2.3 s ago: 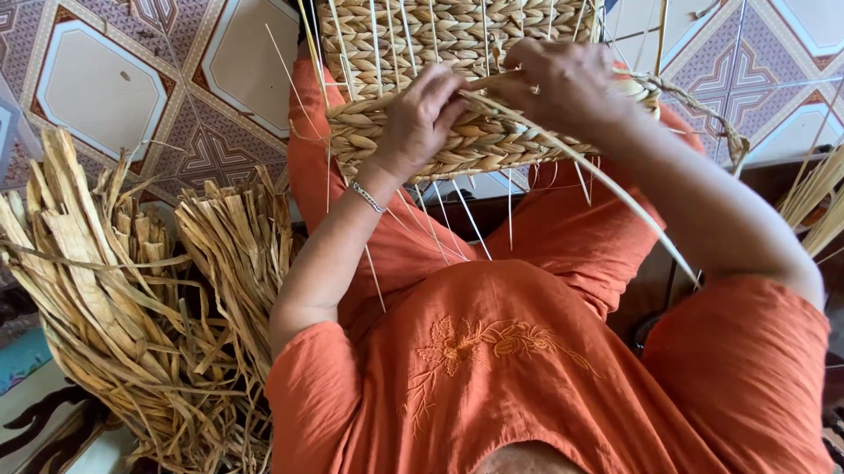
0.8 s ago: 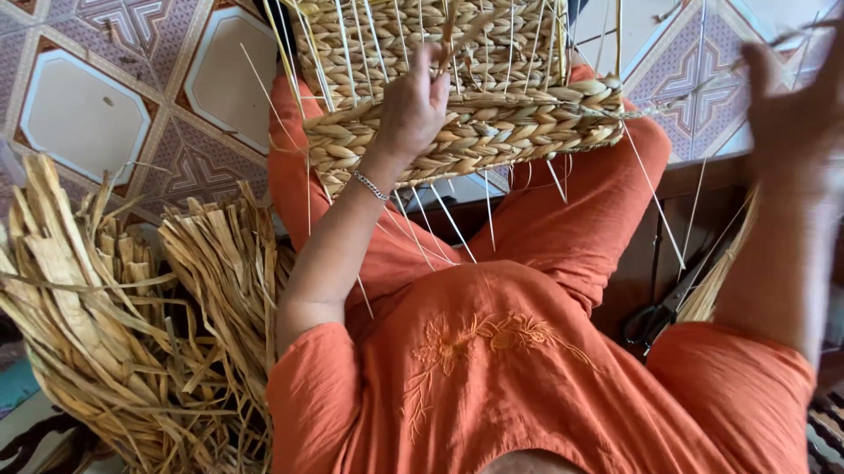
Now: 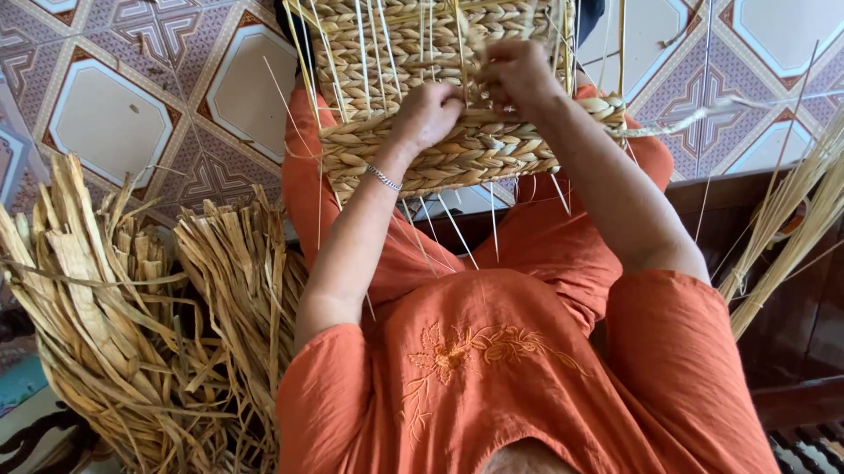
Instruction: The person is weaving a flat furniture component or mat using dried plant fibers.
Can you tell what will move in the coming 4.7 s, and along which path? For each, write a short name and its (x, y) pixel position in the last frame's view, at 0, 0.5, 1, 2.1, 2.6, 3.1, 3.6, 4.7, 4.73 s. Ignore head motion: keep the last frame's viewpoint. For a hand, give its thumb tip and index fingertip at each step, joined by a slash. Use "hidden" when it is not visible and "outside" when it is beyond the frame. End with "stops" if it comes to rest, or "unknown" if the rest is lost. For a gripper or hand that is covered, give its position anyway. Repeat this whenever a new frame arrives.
woven fiber basket with upright stakes: (455, 95) (456, 97) (455, 98) (444, 93) (439, 86) (432, 95) (429, 83) (446, 98) (446, 98)
left hand: (455, 101)/(465, 94) (461, 99)/(467, 90) (309, 92)/(281, 79) (279, 92)/(298, 99) (266, 86)/(283, 100) (266, 80)/(283, 101) (265, 77)/(277, 100) (226, 292)/(219, 294) (225, 292)/(221, 294)
right hand: (483, 73)/(477, 61) (497, 61)/(495, 70) (543, 75)/(538, 88) (623, 64)/(609, 74) (612, 79)/(596, 97) (581, 131)/(576, 140) (581, 123)/(571, 129) (606, 134)/(608, 135) (579, 140)/(579, 140)

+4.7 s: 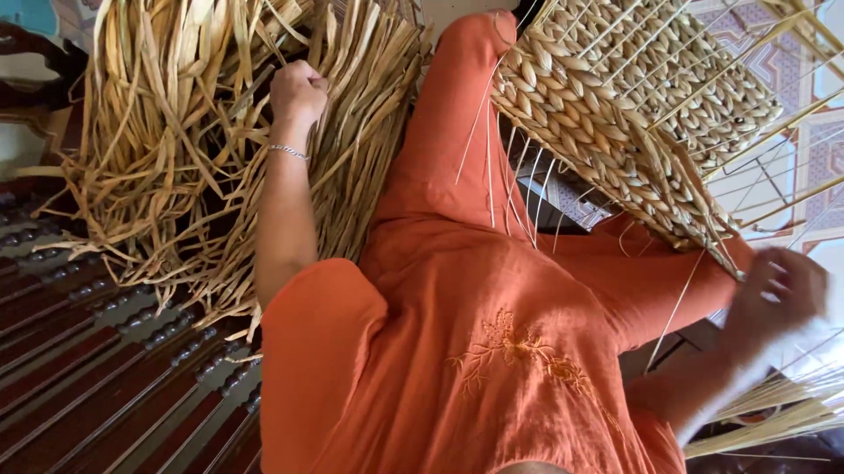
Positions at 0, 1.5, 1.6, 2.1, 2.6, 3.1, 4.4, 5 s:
woven fiber basket with upright stakes: (636, 118) (636, 118) (636, 118) (626, 112) (629, 111) (618, 104) (613, 105) (608, 117)
long dried fiber strand: (281, 59) (475, 106) (526, 203) (557, 143) (571, 144) (558, 142) (552, 135) (679, 166)
left hand: (322, 81)/(315, 79) (536, 166)/(532, 132) (554, 159)/(549, 124) (670, 159)/(690, 160) (680, 151)/(702, 154) (685, 140)/(752, 123) (713, 141)/(709, 142) (736, 110)/(738, 94)
right hand: (771, 262)/(768, 261) outside outside (745, 177)/(747, 178) (726, 166)/(747, 167) (786, 205)/(789, 210) (716, 191)/(736, 219) (797, 333)/(818, 334)

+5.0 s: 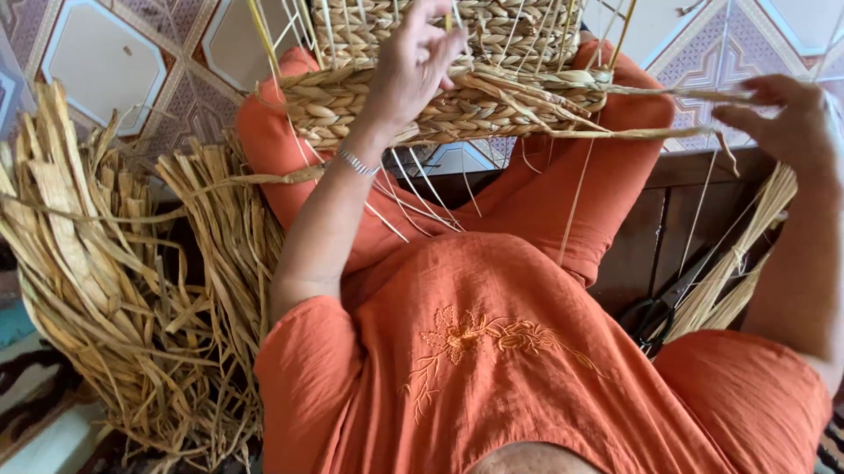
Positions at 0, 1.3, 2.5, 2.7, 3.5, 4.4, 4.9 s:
woven fiber basket with upright stakes: (446, 59) (447, 53) (447, 43) (441, 40) (445, 39) (442, 43) (446, 37)
long dried fiber strand: (481, 79) (593, 86) (611, 62) (596, 48) hidden hidden hidden
left hand: (446, 24)/(447, 3) (476, 57)/(472, 49) (481, 30)/outside (483, 27)/(491, 20) (536, 93)/(509, 64) (484, 62)/(478, 70) (479, 20)/outside
right hand: (724, 110)/(747, 94) (843, 51)/(843, 51) (528, 67)/(539, 62) (512, 116)/(541, 70) (568, 40)/(578, 57) (514, 55)/(558, 47) (762, 84)/(789, 74)

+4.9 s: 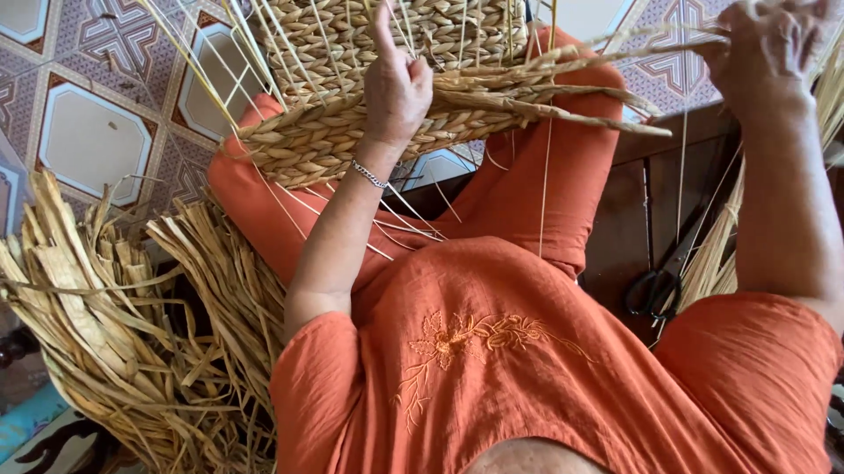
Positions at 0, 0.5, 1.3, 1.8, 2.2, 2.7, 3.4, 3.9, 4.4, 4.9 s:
left hand: (415, 56)/(382, 3) (453, 54)/(460, 57) (446, 69)/(450, 61) (449, 89)/(439, 79) (445, 44)/(439, 8) (461, 54)/(470, 63) (482, 97)/(480, 88) (472, 75)/(476, 54) (463, 107)/(456, 113) (467, 52)/(461, 53)
right hand: (706, 52)/(730, 38) (508, 101)/(509, 90) (526, 36)/(548, 29) (463, 76)/(496, 55) (526, 66)/(552, 48) (508, 101)/(515, 90) (503, 44)/(510, 51) (522, 54)/(534, 59) (475, 64)/(501, 49) (534, 90)/(559, 78)

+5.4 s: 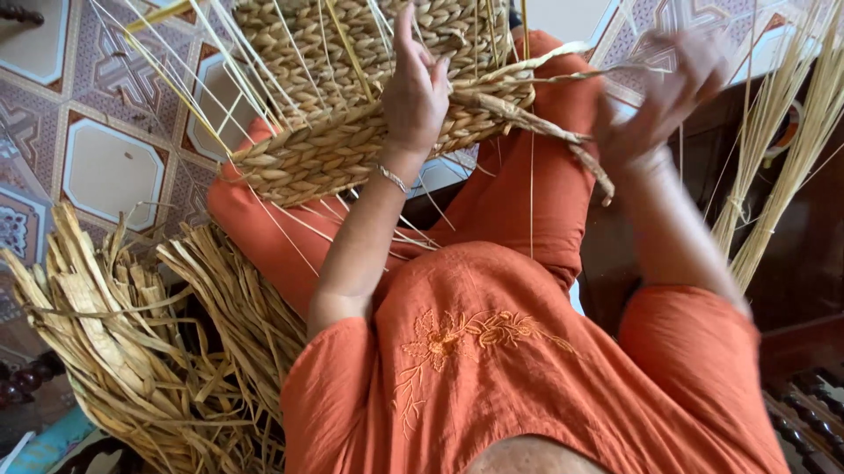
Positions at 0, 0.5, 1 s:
left hand: (444, 56)/(406, 14) (457, 80)/(467, 61) (500, 111)/(471, 93)
right hand: (612, 42)/(636, 21) (511, 124)/(520, 112) (520, 60)/(533, 53)

